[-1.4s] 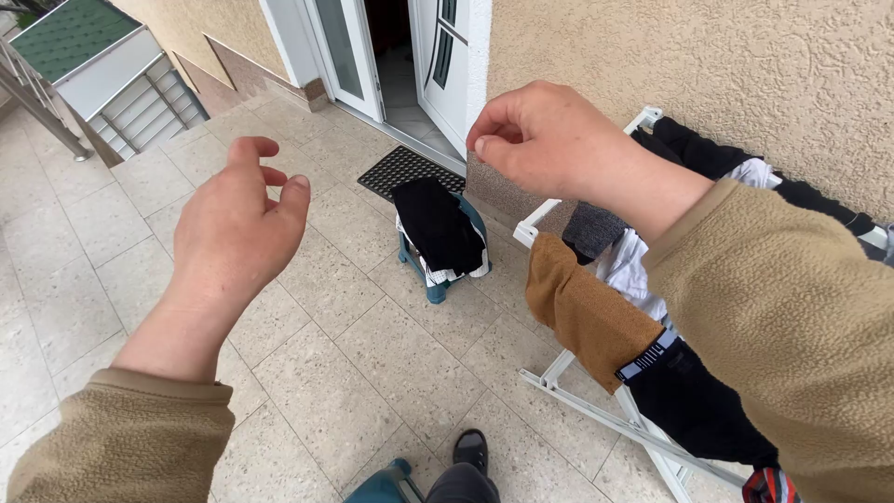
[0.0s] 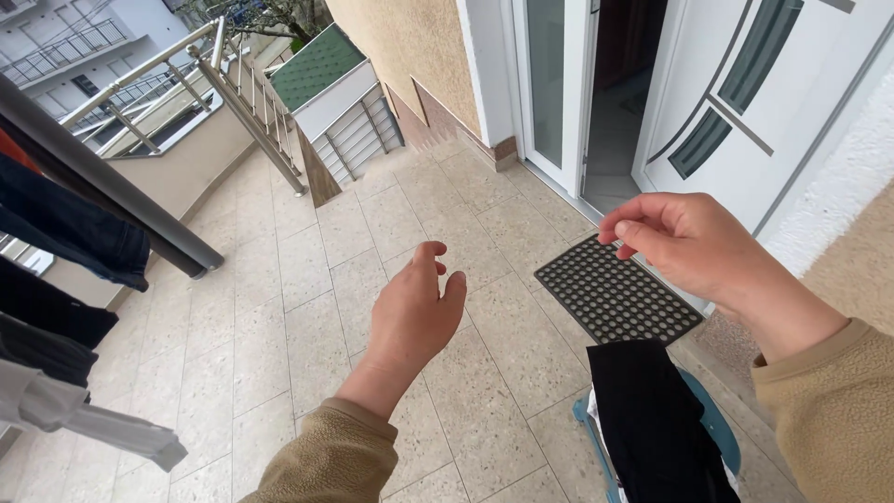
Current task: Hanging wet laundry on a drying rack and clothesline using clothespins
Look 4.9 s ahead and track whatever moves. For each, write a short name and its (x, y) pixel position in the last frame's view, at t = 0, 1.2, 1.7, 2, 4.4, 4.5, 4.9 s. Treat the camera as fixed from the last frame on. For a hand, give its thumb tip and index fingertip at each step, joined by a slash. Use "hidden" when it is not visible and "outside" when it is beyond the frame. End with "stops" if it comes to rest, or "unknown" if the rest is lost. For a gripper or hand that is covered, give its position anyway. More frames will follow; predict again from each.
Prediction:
black leggings: (654, 423) (654, 423) (642, 407) (636, 407) outside outside outside
left hand: (455, 274)/(442, 257) (611, 315)/(604, 311) (606, 353)/(599, 335) (601, 345)/(591, 339) outside outside unknown
right hand: (620, 229)/(600, 240) (732, 390)/(718, 385) (730, 489)/(718, 482) (718, 486)/(703, 476) unknown

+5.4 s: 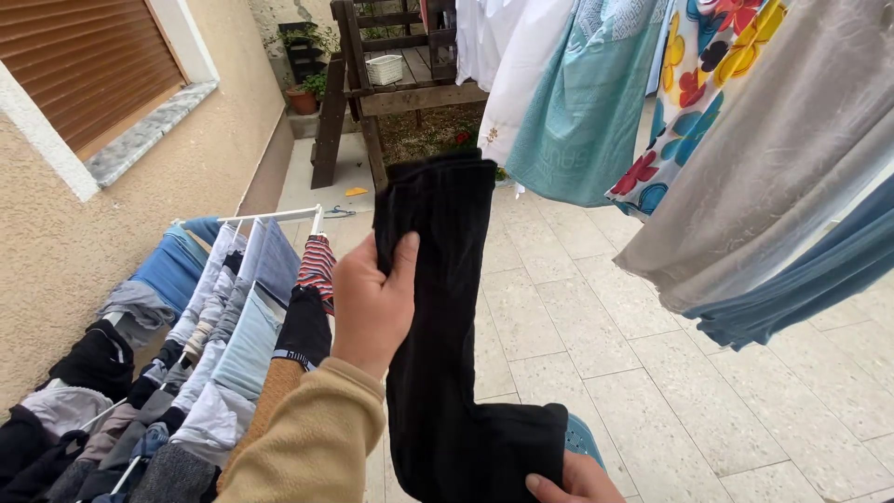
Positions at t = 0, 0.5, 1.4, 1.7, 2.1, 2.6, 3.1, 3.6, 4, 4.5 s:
black leggings: (436, 356) (443, 171) (394, 115) (421, 87) (428, 64) (401, 48) (387, 26) (382, 23) (375, 18) (368, 15)
left hand: (412, 236)/(405, 268) (417, 50)/(420, 59) (368, 53)/(364, 40) (404, 45)/(408, 32) (404, 32)/(406, 31) (409, 4)/(404, 16) outside/(382, 0) outside outside outside
right hand: (528, 478)/(508, 458) (466, 123)/(481, 97) (403, 48)/(401, 50) (407, 36)/(409, 39) (427, 19)/(428, 24) (421, 22)/(422, 22) outside outside outside outside

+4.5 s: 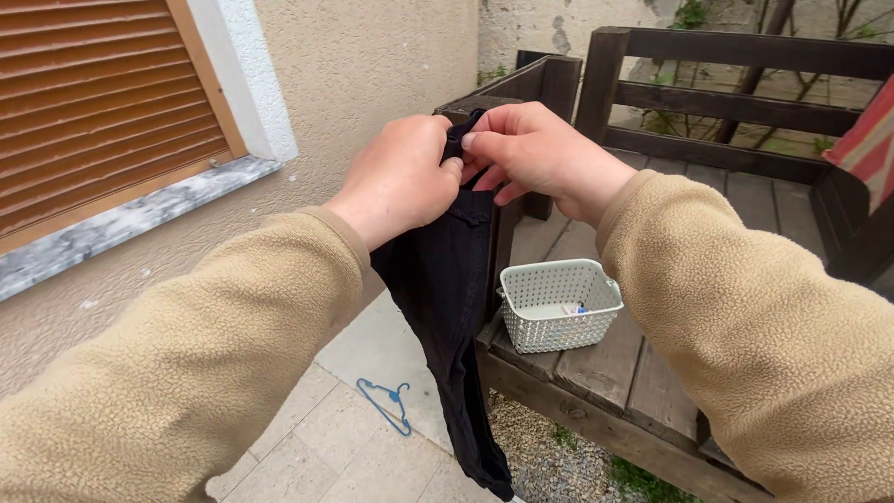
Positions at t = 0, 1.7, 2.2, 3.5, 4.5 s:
black leggings: (447, 293) (488, 330) (481, 330) (466, 356) outside
yellow clothespin: hidden hidden hidden (542, 326) (285, 348)
blue clothespin: (581, 307) hidden (539, 329) (544, 313) (313, 353)
left hand: (450, 159)/(445, 140) (489, 249)/(463, 244) (469, 265)/(463, 272) (443, 290)/(439, 300) (236, 440)/(231, 452)
right hand: (464, 147)/(462, 159) (562, 340)/(547, 339) (543, 336)/(547, 333) (541, 334)/(541, 326) (271, 380)/(281, 385)

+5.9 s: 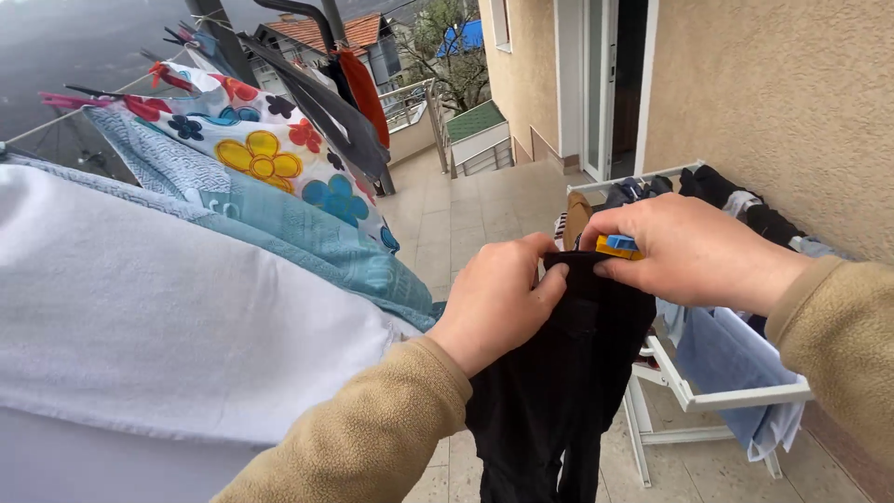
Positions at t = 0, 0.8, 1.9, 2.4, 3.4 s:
black leggings: (556, 384) (545, 290) (411, 198) (373, 168) (308, 164)
yellow clothespin: (616, 249) (563, 198) (409, 170) (374, 131) (309, 133)
blue clothespin: (622, 242) (570, 190) (410, 166) (375, 126) (311, 129)
left hand: (562, 270)/(554, 271) (527, 243)/(515, 252) (391, 161)/(381, 172) (251, 116)/(238, 93) (126, 78)/(113, 80)
right hand: (604, 269)/(587, 257) (556, 214)/(543, 210) (403, 179)/(403, 180) (369, 137)/(362, 136) (301, 139)/(302, 141)

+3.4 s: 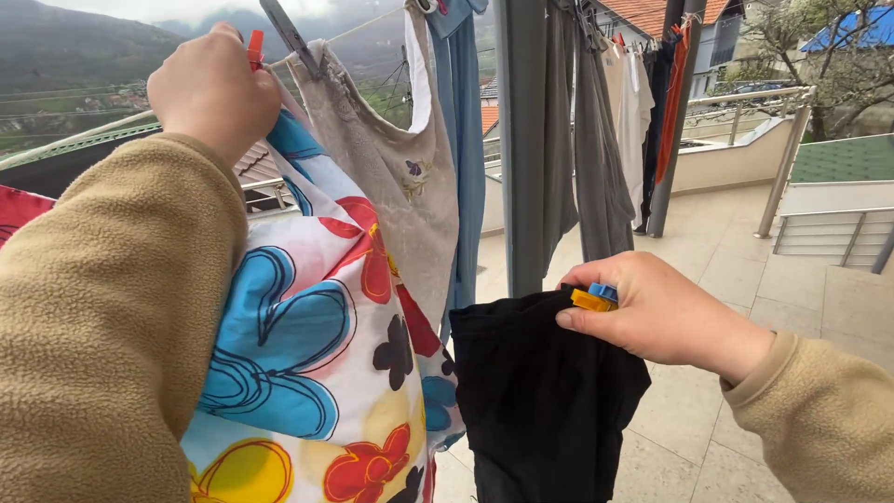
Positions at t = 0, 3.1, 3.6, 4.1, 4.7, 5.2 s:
black leggings: (545, 398) hidden hidden (342, 189) (359, 174) (351, 186)
yellow clothespin: (591, 300) hidden hidden (354, 159) (380, 122) (362, 106)
blue clothespin: (603, 292) hidden hidden (359, 154) (382, 118) hidden

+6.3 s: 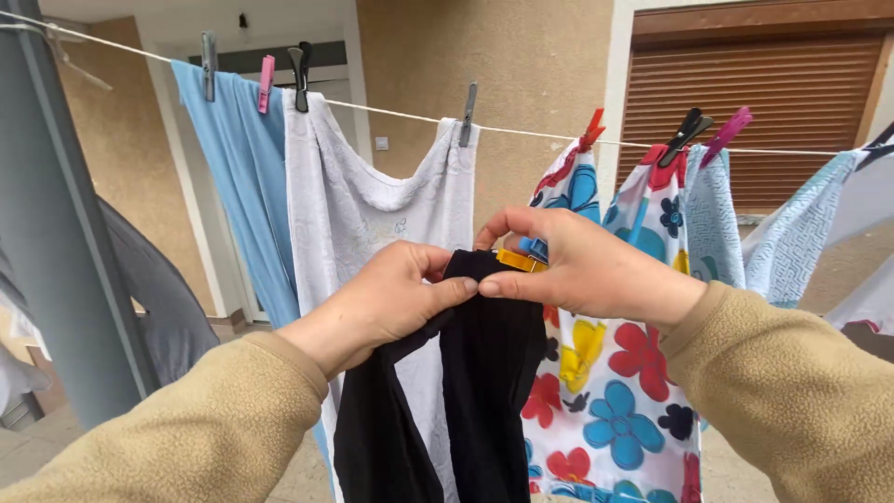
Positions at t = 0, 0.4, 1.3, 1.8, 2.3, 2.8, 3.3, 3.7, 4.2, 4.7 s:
black leggings: (461, 384) (487, 367) (494, 248) (517, 229) (549, 220) (557, 198) (566, 191) (568, 172) (557, 146) (535, 138)
yellow clothespin: (518, 260) (603, 271) (579, 159) (570, 119) (573, 91) (577, 60) (581, 26) (583, 33) (587, 10) (563, 42)
blue clothespin: (534, 247) (610, 263) (541, 103) (566, 113) (603, 91) (600, 61) (595, 2) outside outside (581, 13)
left hand: (474, 285)/(471, 298) (500, 282)/(486, 281) (480, 124)/(471, 124) (499, 126)/(510, 121) (526, 110)/(528, 113) (541, 69)/(551, 62) (546, 75)/(552, 81) (586, 49)/(580, 62) (570, 37)/(544, 53) (539, 26)/(521, 51)
right hand: (485, 285)/(487, 258) (580, 280)/(575, 268) (544, 109)/(539, 102) (579, 129)/(581, 125) (608, 103)/(609, 98) (608, 71)/(620, 60) (586, 16)/(596, 32) (587, 12)/(591, 30) outside (554, 24)/(564, 22)

